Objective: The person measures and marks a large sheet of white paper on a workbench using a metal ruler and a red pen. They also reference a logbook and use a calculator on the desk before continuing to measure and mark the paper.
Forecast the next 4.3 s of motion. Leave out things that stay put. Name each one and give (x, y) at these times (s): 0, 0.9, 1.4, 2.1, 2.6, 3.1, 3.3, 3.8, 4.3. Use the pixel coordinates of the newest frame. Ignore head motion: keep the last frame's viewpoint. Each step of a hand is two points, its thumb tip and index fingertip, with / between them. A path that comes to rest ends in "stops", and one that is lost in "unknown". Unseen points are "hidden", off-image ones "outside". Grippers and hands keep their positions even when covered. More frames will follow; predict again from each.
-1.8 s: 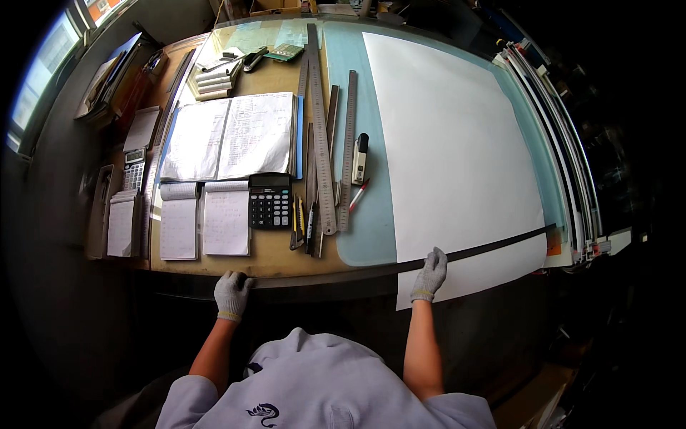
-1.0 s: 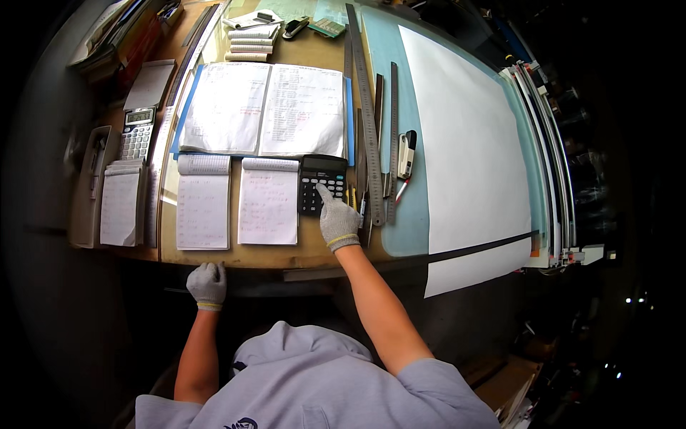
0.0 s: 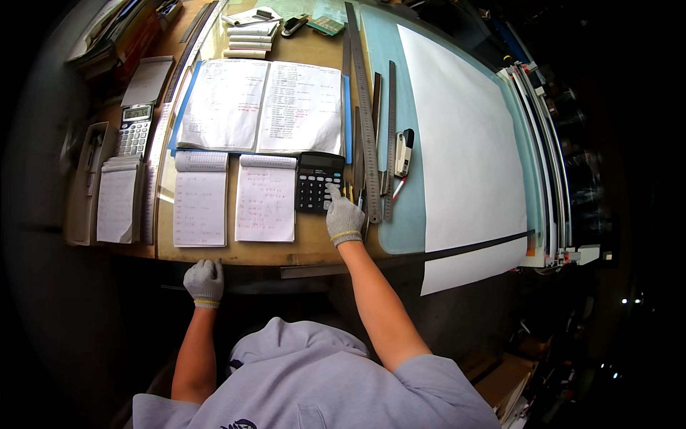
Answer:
right hand: (332, 202)/(327, 186) (328, 219)/(324, 204) (332, 261)/(330, 254) (330, 222)/(330, 206) (316, 196)/(318, 174) (310, 214)/(309, 199) (311, 216)/(310, 201) (313, 212)/(317, 194) (309, 215)/(312, 198)

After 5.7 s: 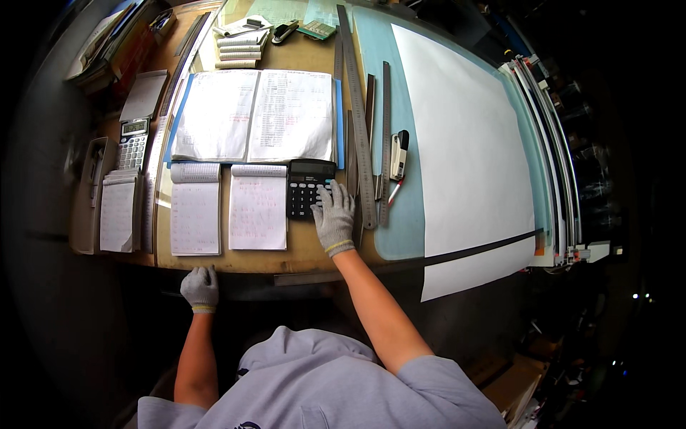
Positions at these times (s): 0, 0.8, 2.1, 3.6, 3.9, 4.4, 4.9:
large white paper sheet: (474, 153) (474, 153) (474, 153) (492, 189) (504, 193) (501, 205) (386, 212)
left hand: (210, 266)/(206, 279) (209, 265)/(206, 277) (308, 270)/(305, 270) (363, 286)/(352, 280) (389, 289)/(385, 290) (386, 316)/(379, 317) (459, 252)/(463, 246)
right hand: (313, 206)/(323, 188) (310, 204)/(321, 185) (442, 272)/(453, 262) (494, 253)/(505, 252) (501, 273)/(493, 272) (497, 291)/(496, 291) (501, 244)/(504, 240)

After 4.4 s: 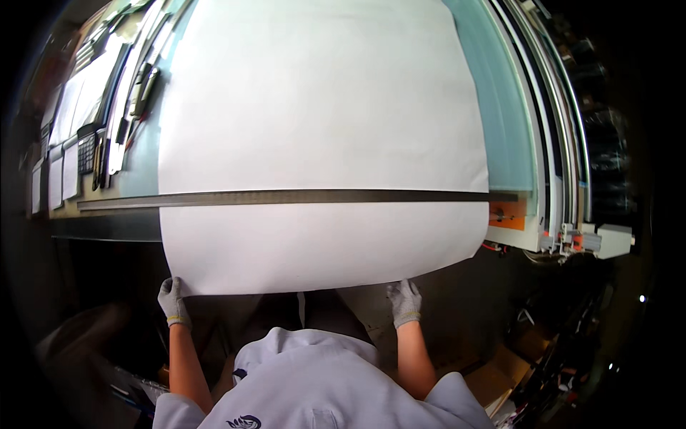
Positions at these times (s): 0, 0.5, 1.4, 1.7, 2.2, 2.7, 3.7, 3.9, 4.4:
long dark metal ruler: (300, 196) (221, 196) (226, 188) (230, 186) (268, 170) (376, 187) (378, 196) (372, 191) (257, 168)
large white paper sheet: (324, 116) (323, 151) stops
left hand: (175, 276)/(174, 276) (244, 204)/(244, 193) (242, 212)/(244, 201) (245, 212)/(244, 202) (238, 211)/(239, 202) (213, 213)/(217, 207) (208, 213)/(210, 208) (210, 214)/(214, 208) (234, 209)/(236, 201)
right hand: (408, 278)/(407, 277) (390, 197)/(394, 191) (394, 203)/(398, 198) (395, 204)/(398, 197) (405, 204)/(408, 197) (392, 200)/(397, 194) (390, 200)/(395, 195) (392, 200)/(397, 195) (403, 205)/(406, 200)

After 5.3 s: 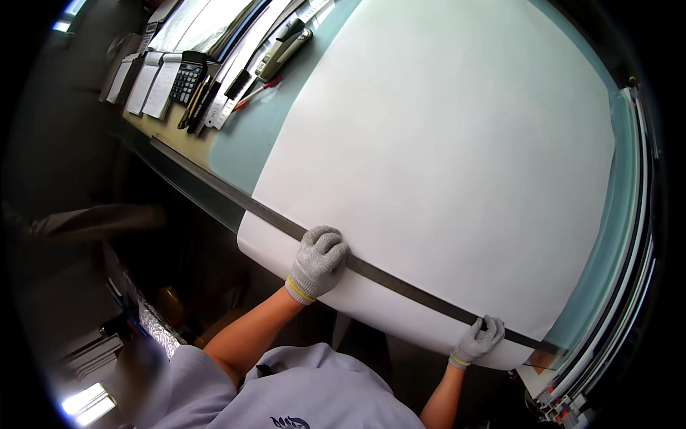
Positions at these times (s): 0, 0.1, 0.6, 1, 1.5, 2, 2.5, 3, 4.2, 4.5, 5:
long dark metal ruler: (345, 260) (341, 252) (344, 241) (349, 251) (346, 259) (346, 261) (346, 262) (386, 280) (435, 307) (428, 303) (406, 291)
left hand: (343, 257)/(348, 250) (344, 253)/(348, 246) (349, 250)/(352, 244) (346, 249)/(350, 244) (343, 255)/(349, 248) (343, 253)/(348, 249) (342, 253)/(348, 248) (333, 250)/(339, 246) (303, 231)/(310, 228) (308, 234)/(315, 233) (324, 246)/(332, 244)
right hand: (482, 321)/(487, 322) (483, 316)/(488, 317) (483, 311)/(490, 312) (481, 313)/(489, 314) (482, 321)/(489, 320) (481, 322)/(489, 321) (481, 321)/(488, 321) (472, 318)/(483, 319) (470, 315)/(480, 316) (470, 316)/(480, 316) (473, 320)/(481, 319)

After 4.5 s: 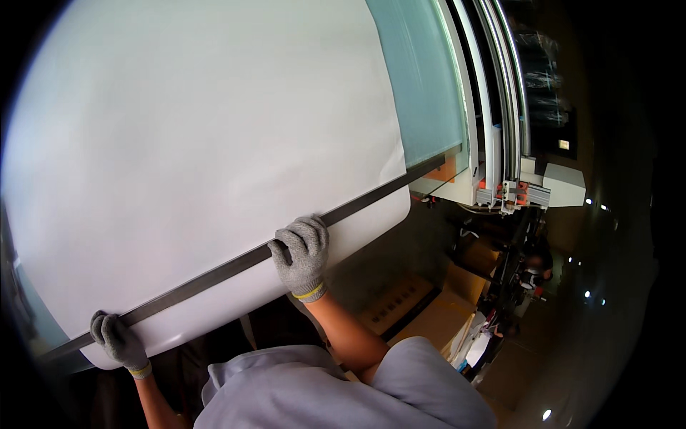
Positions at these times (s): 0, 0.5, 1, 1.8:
long dark metal ruler: (222, 272) (185, 292) (144, 313) (143, 313)
left hand: (111, 321)/(110, 317) (118, 322)/(117, 317) (127, 317)/(120, 314) (126, 317)/(120, 314)
right hand: (273, 241)/(279, 234) (283, 239)/(287, 232) (298, 230)/(304, 223) (295, 232)/(301, 225)

